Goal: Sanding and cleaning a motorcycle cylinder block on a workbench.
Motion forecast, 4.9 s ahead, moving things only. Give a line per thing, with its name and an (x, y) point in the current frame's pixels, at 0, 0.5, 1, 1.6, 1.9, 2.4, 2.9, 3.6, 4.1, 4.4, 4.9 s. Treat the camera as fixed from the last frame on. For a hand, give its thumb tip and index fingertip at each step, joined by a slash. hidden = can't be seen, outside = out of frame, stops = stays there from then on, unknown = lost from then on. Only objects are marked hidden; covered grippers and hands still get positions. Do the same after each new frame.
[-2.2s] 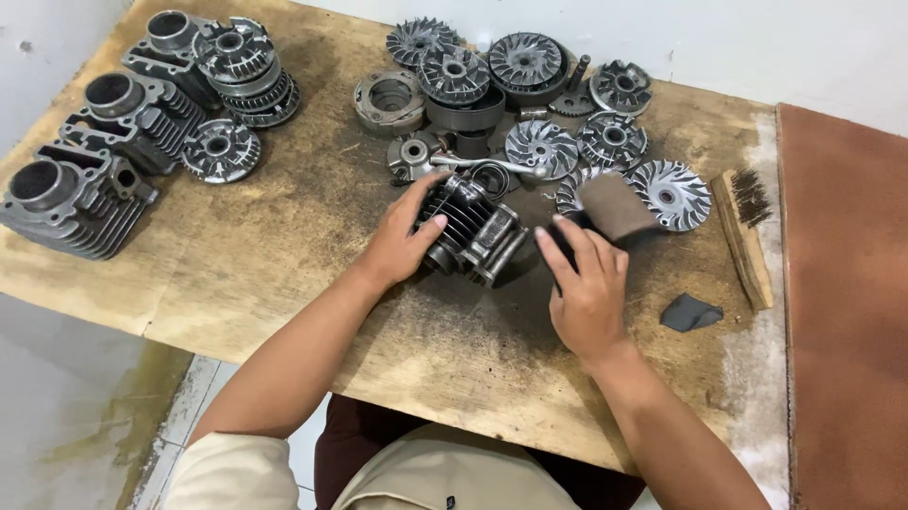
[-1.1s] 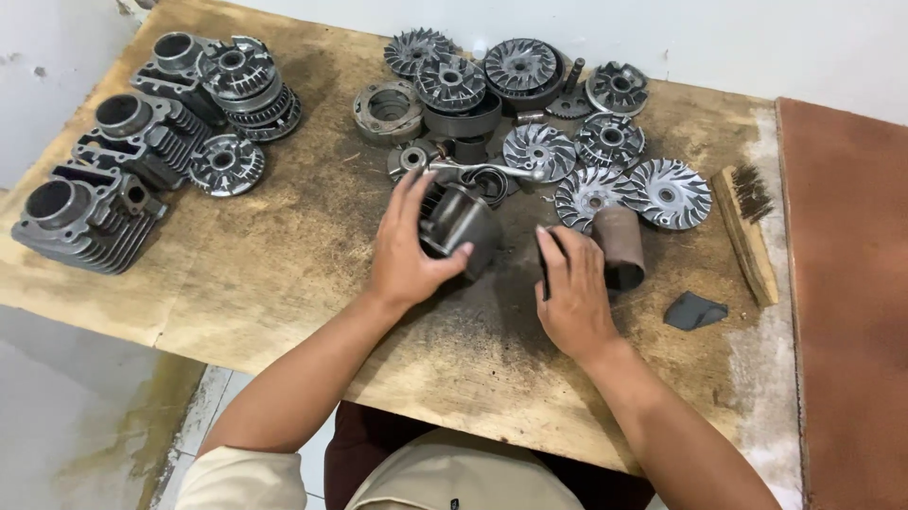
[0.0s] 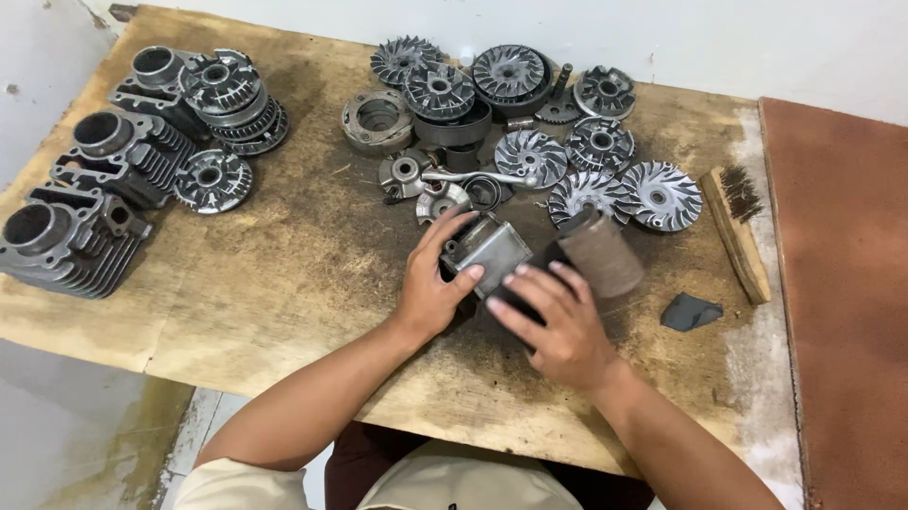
grey finned motorcycle cylinder block: (485, 259) (475, 268) (476, 273) (472, 273) (473, 274) (469, 270) (470, 266) (473, 268) stops
curled sandpaper strip, black with brown backing: (575, 272) (560, 275) (551, 248) (551, 237) (562, 237) (556, 251) (559, 269) (565, 281) (560, 279) (565, 268) (573, 275)
left hand: (484, 272)/(475, 216) (455, 282)/(472, 218) (427, 255)/(465, 221) (428, 247)/(467, 223) (436, 249)/(471, 223) (430, 247)/(466, 222) (425, 245)/(466, 219) (428, 247)/(465, 223) (428, 256)/(459, 226) (429, 270)/(451, 231) (448, 281)/(457, 239)
right hand: (518, 327)/(493, 302) (511, 336)/(480, 313) (487, 305)/(470, 266) (484, 288)/(463, 252) (487, 282)/(469, 248) (491, 302)/(468, 275) (495, 334)/(470, 314) (503, 337)/(478, 315) (504, 338)/(478, 321) (510, 321)/(485, 309) (519, 312)/(492, 300)

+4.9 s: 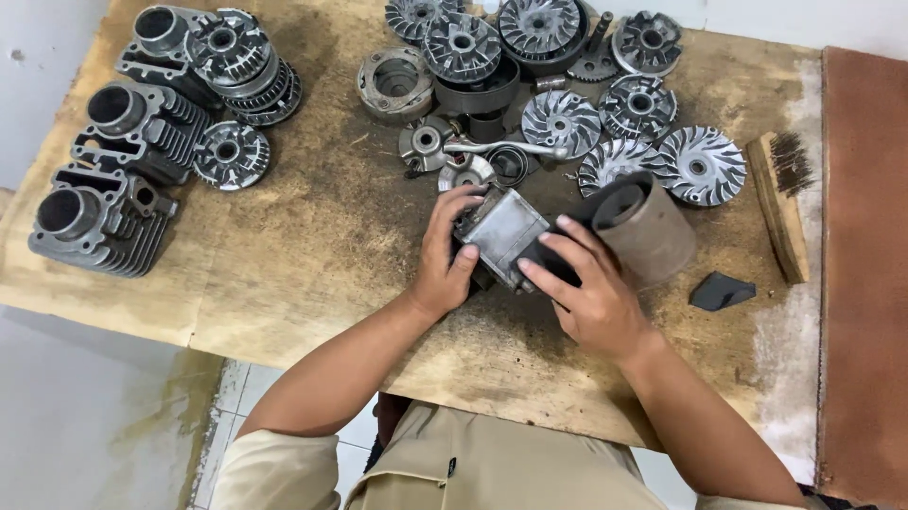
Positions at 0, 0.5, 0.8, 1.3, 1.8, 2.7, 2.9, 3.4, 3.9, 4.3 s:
curled sandpaper strip, black with brown backing: (609, 238) (600, 245) (606, 250) (588, 248) (588, 236) (589, 235) (598, 234) (600, 251) (594, 242) (652, 215)
left hand: (474, 249)/(483, 201) (464, 236)/(480, 222) (474, 239)/(483, 218) (474, 237)/(480, 216) (467, 239)/(473, 213) (471, 240)/(470, 212) (487, 254)/(470, 210) (505, 277)/(479, 215) (498, 259)/(478, 212) (521, 279)/(479, 213)
right hand: (548, 276)/(521, 265) (548, 288)/(513, 277) (561, 287)/(524, 268) (546, 304)/(509, 281) (551, 296)/(507, 277) (526, 285)/(504, 271) (538, 278)/(516, 259) (563, 296)/(515, 265) (538, 300)/(506, 273) (582, 256)/(553, 229)

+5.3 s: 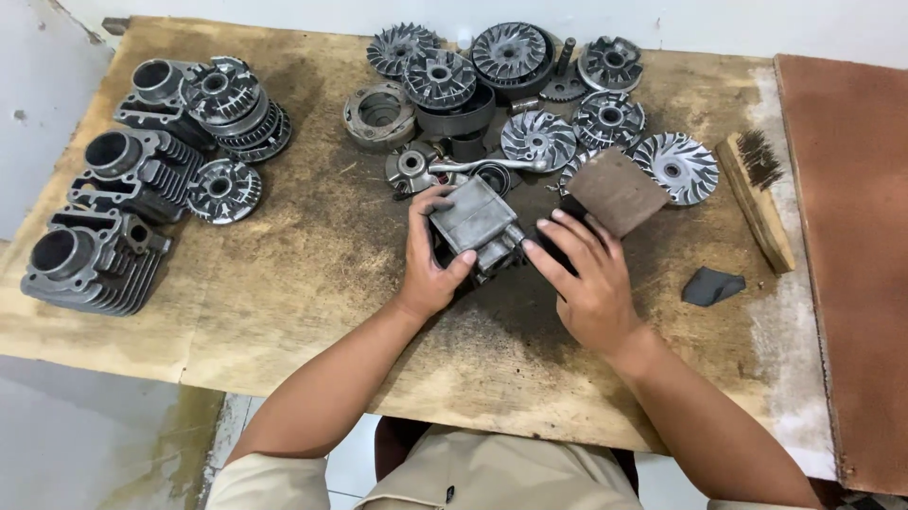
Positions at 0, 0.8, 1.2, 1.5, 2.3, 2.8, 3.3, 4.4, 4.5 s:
grey finned motorcycle cylinder block: (477, 228) (481, 231) (475, 239) (493, 263) (497, 273) (499, 277) (500, 281) (482, 274) (483, 276)
curled sandpaper strip, black with brown backing: (600, 210) (605, 212) (603, 215) (615, 220) (624, 216) (611, 216) (606, 228) (581, 230) (581, 234)
left hand: (479, 255)/(451, 207) (488, 261)/(454, 208) (460, 239)/(446, 197) (468, 240)/(473, 195) (476, 252)/(507, 216) (483, 260)/(509, 222) (485, 263)/(509, 226) (451, 231)/(495, 199) (451, 237)/(499, 206)
right hand: (558, 260)/(523, 241) (567, 250)/(534, 225) (569, 251)/(546, 225) (566, 261)/(544, 242) (559, 285)/(526, 272) (569, 277)/(540, 275) (560, 290)/(537, 281) (532, 267)/(507, 240) (525, 274)/(495, 247)

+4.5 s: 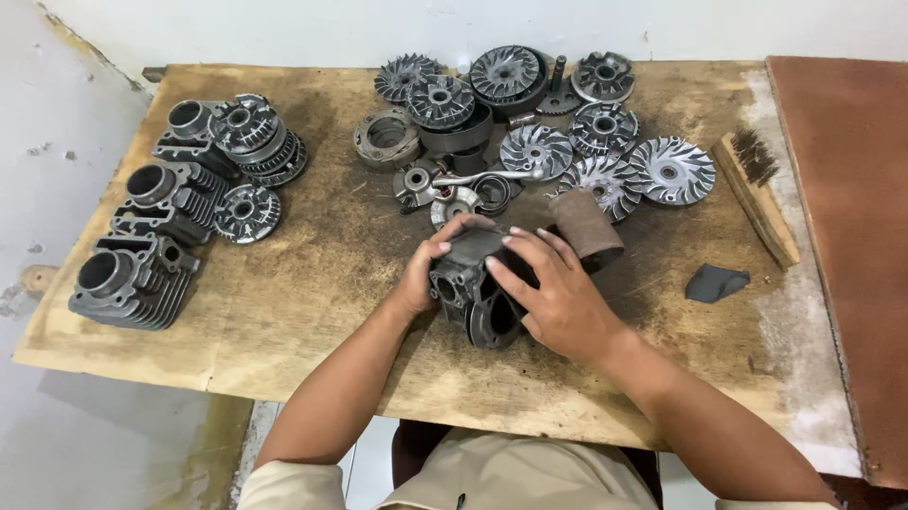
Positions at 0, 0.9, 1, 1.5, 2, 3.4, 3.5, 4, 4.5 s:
curled sandpaper strip, black with brown backing: (569, 241) (604, 275) (603, 272) (608, 280) (596, 289) (576, 291) (574, 295) (576, 278) (580, 287)
left hand: (445, 249)/(492, 220) (428, 231)/(483, 216) (426, 225)/(475, 211) (427, 232)/(489, 223) (438, 236)/(481, 224) (451, 218)/(475, 205) (444, 220)/(466, 209) (453, 223)/(475, 213) (449, 225)/(477, 214)
right hand: (519, 282)/(486, 256) (524, 326)/(507, 259) (525, 328)/(505, 267) (523, 323)/(509, 260) (519, 335)/(503, 274) (486, 332)/(470, 270) (486, 345)/(466, 285) (490, 324)/(472, 263) (496, 331)/(476, 282)

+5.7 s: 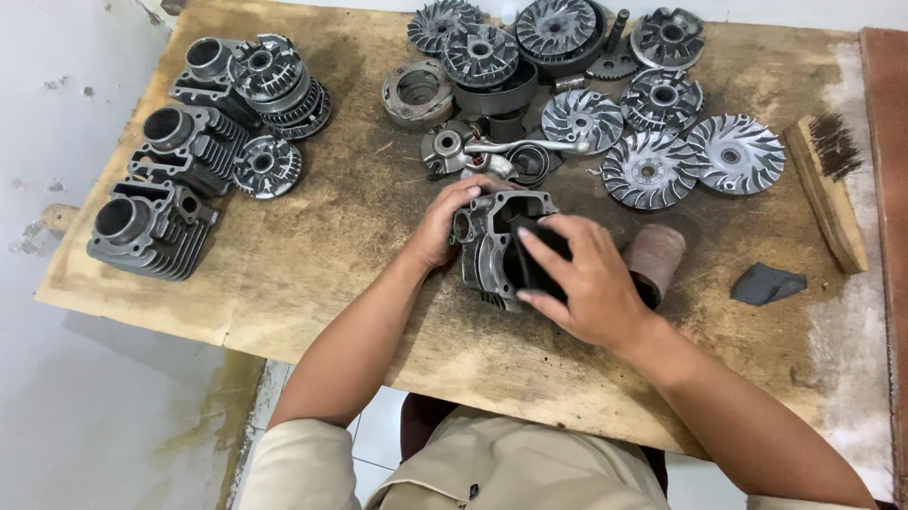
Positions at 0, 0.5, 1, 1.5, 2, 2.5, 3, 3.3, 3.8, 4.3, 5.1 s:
grey finned motorcycle cylinder block: (504, 248) (511, 243) (505, 240) (478, 240) (460, 245) (455, 251) (448, 254) (448, 252) (454, 254) stops
curled sandpaper strip, black with brown backing: (623, 265) (612, 263) (612, 257) (558, 236) (513, 238) (526, 231) (490, 233) (497, 212) (492, 223) (498, 213) (523, 233)
left hand: (480, 190)/(503, 184) (495, 218)/(495, 188) (483, 213)/(491, 184) (441, 226)/(465, 186) (426, 242)/(451, 193) (423, 244)/(454, 198) (424, 244)/(456, 202) (419, 239)/(454, 201) (426, 241)/(455, 202) stops
right hand: (521, 295)/(518, 233) (523, 315)/(509, 261) (535, 318)/(512, 272) (542, 302)/(500, 277) (500, 313)/(461, 287) (502, 310)/(462, 272) (470, 318)/(434, 281) (472, 301)/(444, 269) (483, 292)/(455, 266) (473, 315)/(445, 282) (513, 315)/(492, 290)

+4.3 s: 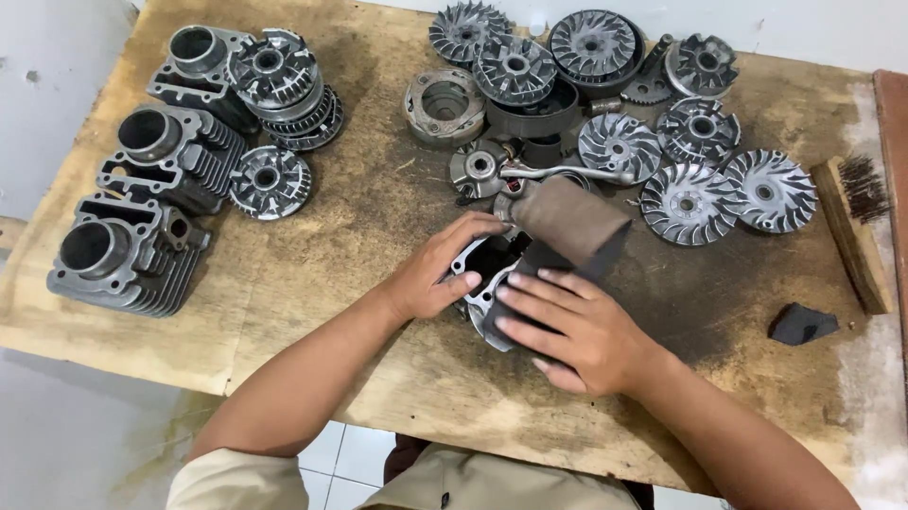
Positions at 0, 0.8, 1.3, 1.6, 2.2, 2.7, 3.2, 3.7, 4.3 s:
curled sandpaper strip, black with brown backing: (559, 251) (570, 265) (593, 265) (594, 261) (561, 266) (541, 259) (562, 236) (600, 269) (680, 254)
left hand: (478, 281)/(501, 232) (477, 274)/(499, 230) (477, 276)/(500, 229) (477, 274)/(501, 229) (480, 271)/(502, 226) (485, 276)/(496, 212) (483, 279)/(496, 208) (477, 258)/(500, 200) (364, 209)/(462, 171)
right hand: (534, 364)/(498, 324) (560, 354)/(536, 327) (571, 344)/(554, 320) (565, 347)/(549, 321) (545, 361)/(521, 334) (530, 348)/(498, 309) (567, 305)/(549, 276) (598, 277)/(573, 238) (569, 289)/(553, 227)

